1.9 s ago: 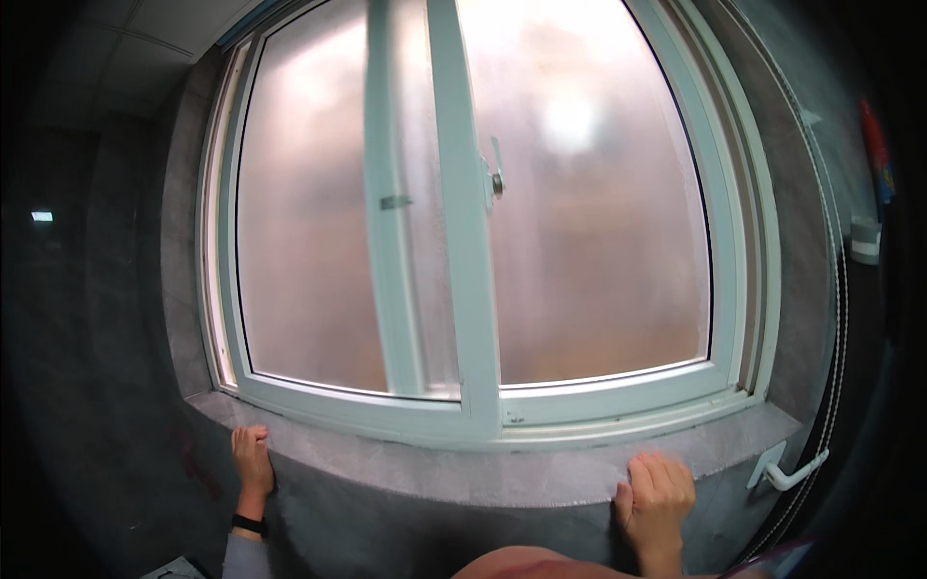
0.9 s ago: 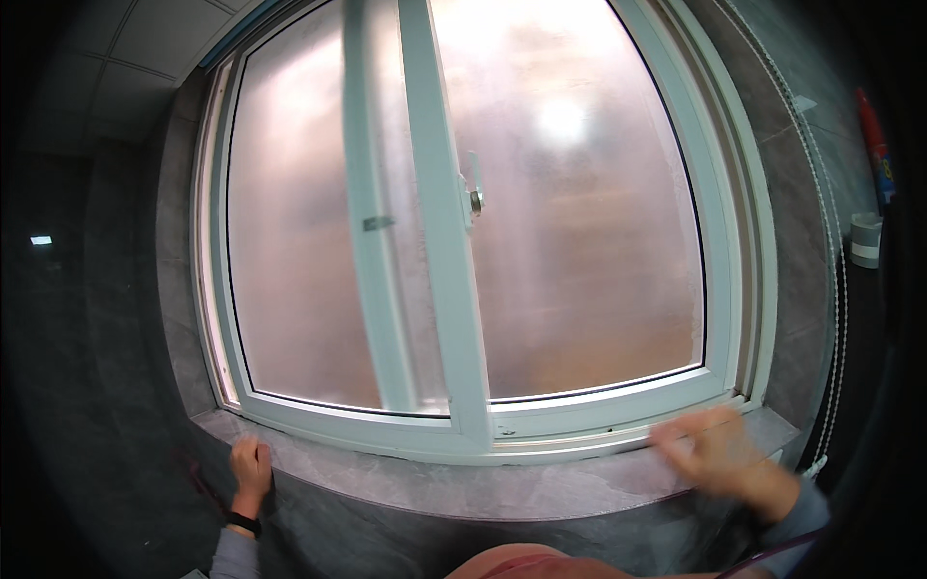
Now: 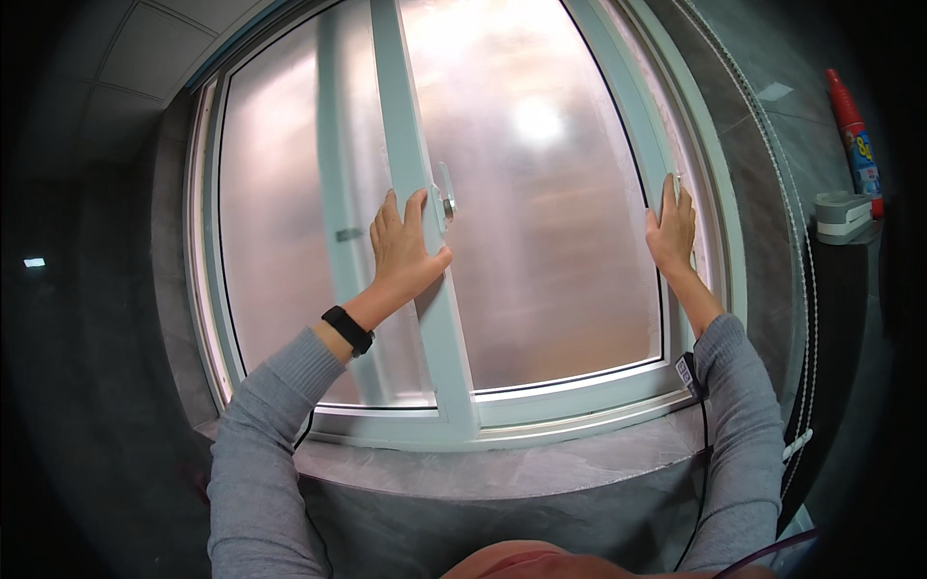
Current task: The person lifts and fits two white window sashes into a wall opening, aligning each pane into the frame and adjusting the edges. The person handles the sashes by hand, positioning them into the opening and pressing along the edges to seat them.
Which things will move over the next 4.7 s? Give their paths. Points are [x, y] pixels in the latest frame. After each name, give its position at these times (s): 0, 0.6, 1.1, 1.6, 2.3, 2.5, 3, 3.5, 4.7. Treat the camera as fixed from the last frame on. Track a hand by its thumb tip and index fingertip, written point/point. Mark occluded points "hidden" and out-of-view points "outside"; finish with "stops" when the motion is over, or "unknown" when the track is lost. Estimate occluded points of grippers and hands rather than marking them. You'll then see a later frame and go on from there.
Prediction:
white frosted window sash with latch: [307, 232] [307, 232] [312, 246] [291, 244] [314, 245] [314, 243] [295, 255] [292, 249] [342, 229]
white frosted window sash: [510, 210] [473, 215] [487, 215] [490, 212] [491, 205] [494, 203] [501, 213] [498, 213] [428, 214]
left hand: [441, 250]/[419, 191] [440, 186]/[447, 154] [407, 163]/[404, 137] [389, 169]/[386, 138] [424, 149]/[417, 126] [424, 141]/[418, 126] [386, 167]/[385, 149] [391, 153]/[389, 135] [443, 134]/[416, 125]
right hand: [650, 210]/[671, 173] [591, 155]/[582, 127] [602, 137]/[593, 112] [613, 138]/[601, 113] [621, 137]/[607, 109] [623, 139]/[611, 111] [630, 147]/[615, 120] [628, 147]/[615, 119] [576, 151]/[581, 123]

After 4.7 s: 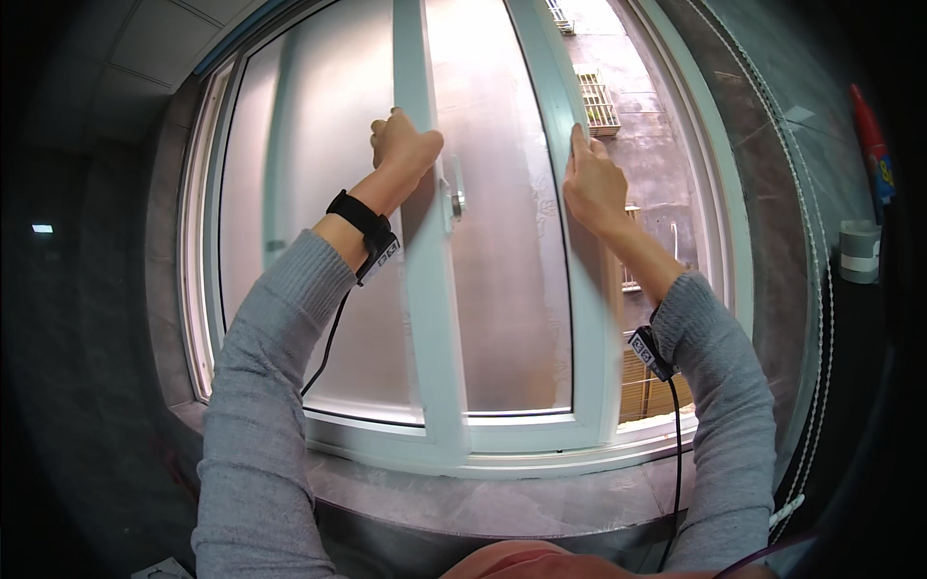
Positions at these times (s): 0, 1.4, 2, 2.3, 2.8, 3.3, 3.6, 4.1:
white frosted window sash with latch: [316, 229] [342, 230] [258, 242] [255, 241] [260, 257] [257, 254] [256, 258] [259, 265]
white frosted window sash: [420, 220] [365, 229] [440, 227] [438, 222] [469, 229] [469, 225] [468, 222] [375, 241]
left hand: [431, 136]/[406, 127] [503, 156]/[500, 147] [350, 188]/[359, 177] [360, 183]/[363, 178] [354, 190]/[357, 189] [351, 186]/[350, 166] [354, 185]/[327, 161] [356, 189]/[330, 162]
right hand: [575, 158]/[582, 127] [514, 147]/[482, 168] [589, 151]/[607, 118] [575, 168]/[562, 136] [615, 164]/[594, 134] [615, 164]/[624, 117] [607, 162]/[641, 123] [500, 183]/[541, 130]

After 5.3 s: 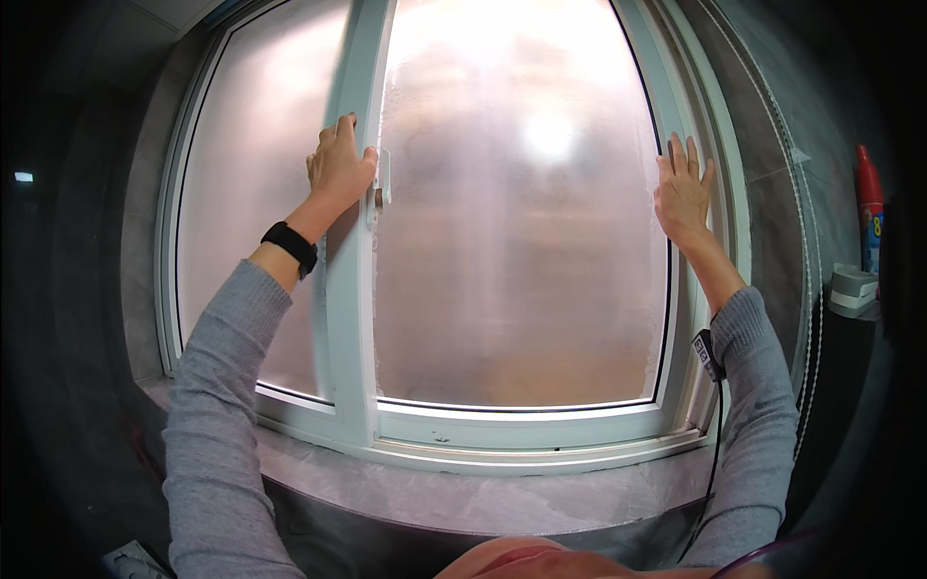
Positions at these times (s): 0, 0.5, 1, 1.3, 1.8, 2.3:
white frosted window sash: [519, 210] [521, 210] [483, 206] [468, 207] [482, 215] [537, 213]
right hand: [666, 185]/[662, 159] [673, 180]/[688, 151] [642, 180]/[658, 148] [630, 182]/[644, 149] [620, 177]/[607, 145] [686, 189]/[677, 157]

